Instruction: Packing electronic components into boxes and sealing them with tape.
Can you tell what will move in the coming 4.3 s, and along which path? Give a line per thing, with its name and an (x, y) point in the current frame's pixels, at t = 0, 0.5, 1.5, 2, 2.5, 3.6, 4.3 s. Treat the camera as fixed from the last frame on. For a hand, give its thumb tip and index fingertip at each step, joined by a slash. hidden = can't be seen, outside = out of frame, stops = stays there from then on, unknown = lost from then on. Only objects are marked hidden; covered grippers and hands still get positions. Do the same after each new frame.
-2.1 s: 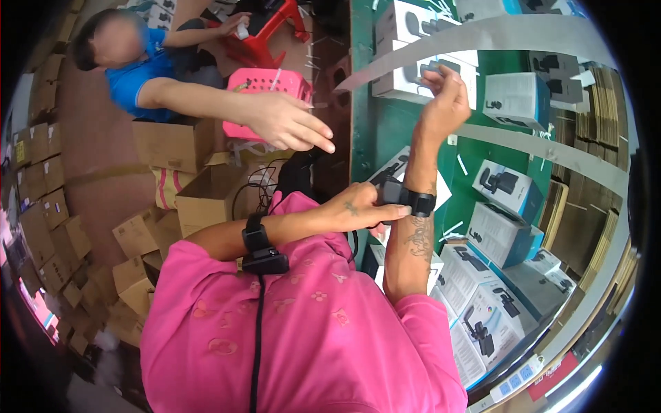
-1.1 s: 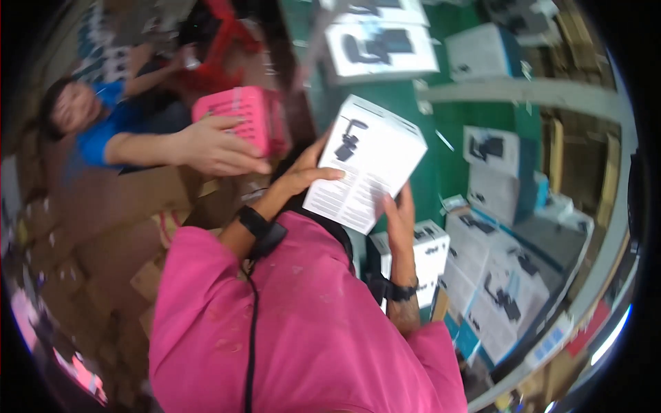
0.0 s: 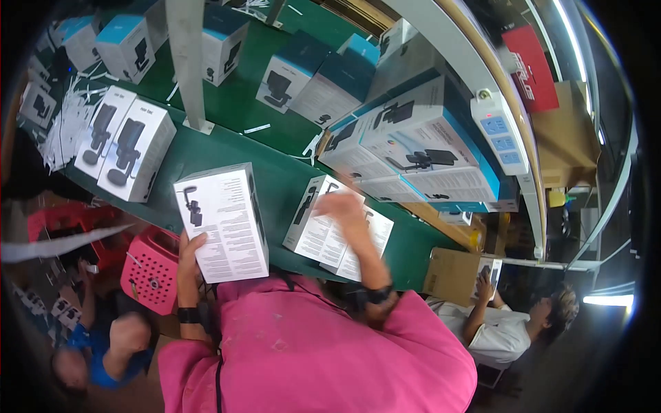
white and teal microphone box: (222, 222) (272, 217) (290, 204) (312, 221) stops
white and teal microphone box: (292, 72) (292, 72) (292, 72) (284, 77) (225, 157) (190, 206) (169, 194)
white and teal microphone box: (333, 91) (333, 91) (333, 91) (331, 89) (339, 91) (253, 147) (237, 186)
left hand: (205, 239)/(205, 216) (245, 222)/(250, 202) (272, 195)/(275, 198) (307, 88)/(274, 57) (239, 194)/(204, 148) (195, 223)/(143, 221) (170, 198)/(126, 189)
right hand: (321, 208)/(313, 198) (350, 243)/(359, 204) (314, 203)/(317, 178) (328, 87)/(347, 75) (347, 91)/(338, 90) (255, 168)/(321, 135) (230, 237)/(280, 202)

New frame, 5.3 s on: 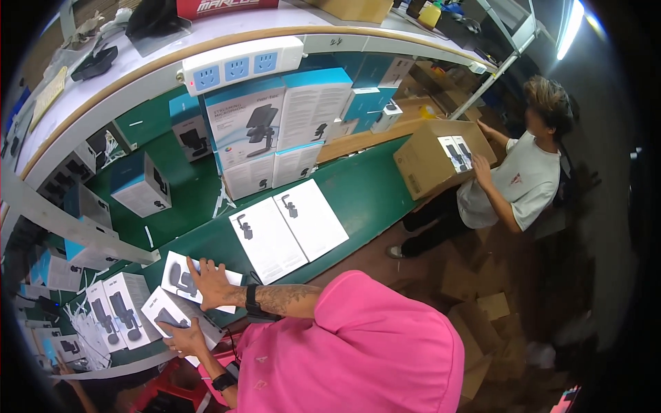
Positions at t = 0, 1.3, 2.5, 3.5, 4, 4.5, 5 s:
white and teal microphone box: (180, 320) (149, 307) (81, 319) stops
white and teal microphone box: (198, 281) (166, 289) (107, 313) stops
white and teal microphone box: (142, 184) (142, 184) (142, 184) (204, 233) (192, 276) (184, 285) (182, 294)
white and teal microphone box: (89, 249) (89, 249) (89, 249) (89, 249) (89, 249) (110, 207) (146, 203)
left hand: (193, 323)/(155, 322) (143, 330)/(137, 316) (72, 325)/(69, 325) (178, 244)/(198, 236) (213, 304)/(173, 290) (209, 299)/(166, 288) (208, 302)/(166, 293)
right hand: (209, 306)/(191, 257) (184, 295)/(178, 281) (143, 246)/(145, 227) (223, 267)/(193, 245) (169, 206)/(167, 197) (117, 198)/(122, 181) (142, 202)/(129, 169)

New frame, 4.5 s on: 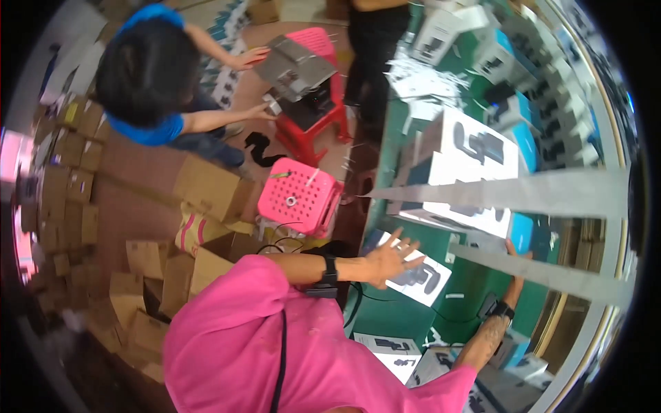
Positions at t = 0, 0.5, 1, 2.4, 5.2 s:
white and teal microphone box: (411, 268) (406, 268) (403, 273) (419, 330) (337, 412)
white and teal microphone box: (511, 232) (485, 280) (412, 349) outside outside
left hand: (384, 288)/(424, 261) (382, 283)/(420, 254) (366, 243)/(362, 225) (419, 326)/(454, 307) outside/(354, 408)
right hand: (513, 254)/(518, 261) (492, 277)/(520, 278) (429, 333)/(461, 343) outside outside

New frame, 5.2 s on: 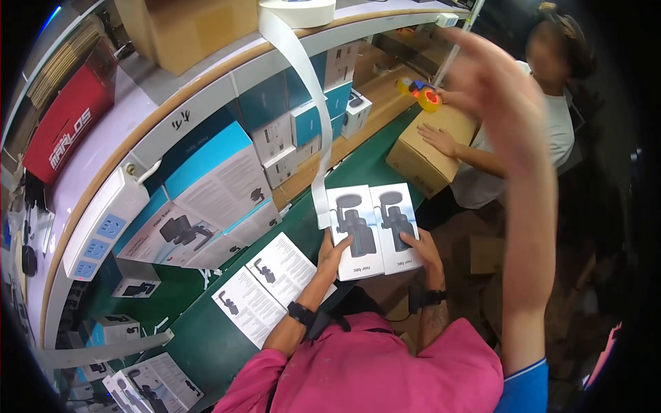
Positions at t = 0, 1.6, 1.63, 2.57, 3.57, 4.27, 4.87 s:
white and teal microphone box: (354, 232) (369, 88) (369, 88) hidden hidden hidden hidden
white and teal microphone box: (397, 227) (382, 90) (375, 88) hidden hidden hidden hidden
white and teal microphone box: hidden hidden hidden (115, 362) (134, 292) (136, 378) (109, 408)
white and teal microphone box: (134, 281) (134, 281) (134, 281) (134, 281) (164, 248) (178, 315) (130, 395)
left hand: (348, 238)/(334, 225) (377, 111)/(359, 107) (384, 116)/(370, 112) (174, 381)/(174, 380) (154, 284)/(138, 268) (165, 384)/(123, 387) unknown
right hand: (396, 230)/(394, 222) (409, 128)/(393, 128) (426, 133)/(409, 131) (177, 346)/(173, 331) (147, 262)/(152, 237) (211, 343)/(194, 286) outside/(131, 403)

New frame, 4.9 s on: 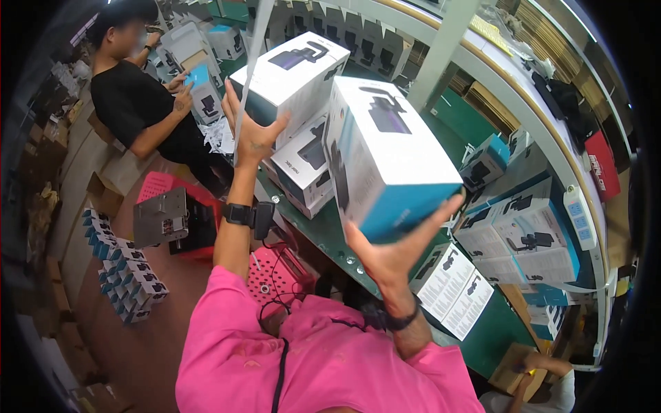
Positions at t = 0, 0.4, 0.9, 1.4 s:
white and teal microphone box: (291, 83) (276, 83) (278, 77) (255, 83)
white and teal microphone box: (387, 155) (327, 113) (324, 114) (288, 129)
left hand: (290, 114)/(226, 82) (267, 122)/(223, 86) (248, 101)/(224, 81) (223, 191)/(221, 187)
right hand: (351, 226)/(458, 196) (304, 181)/(378, 157) (272, 181)/(335, 147) (431, 174)/(450, 165)

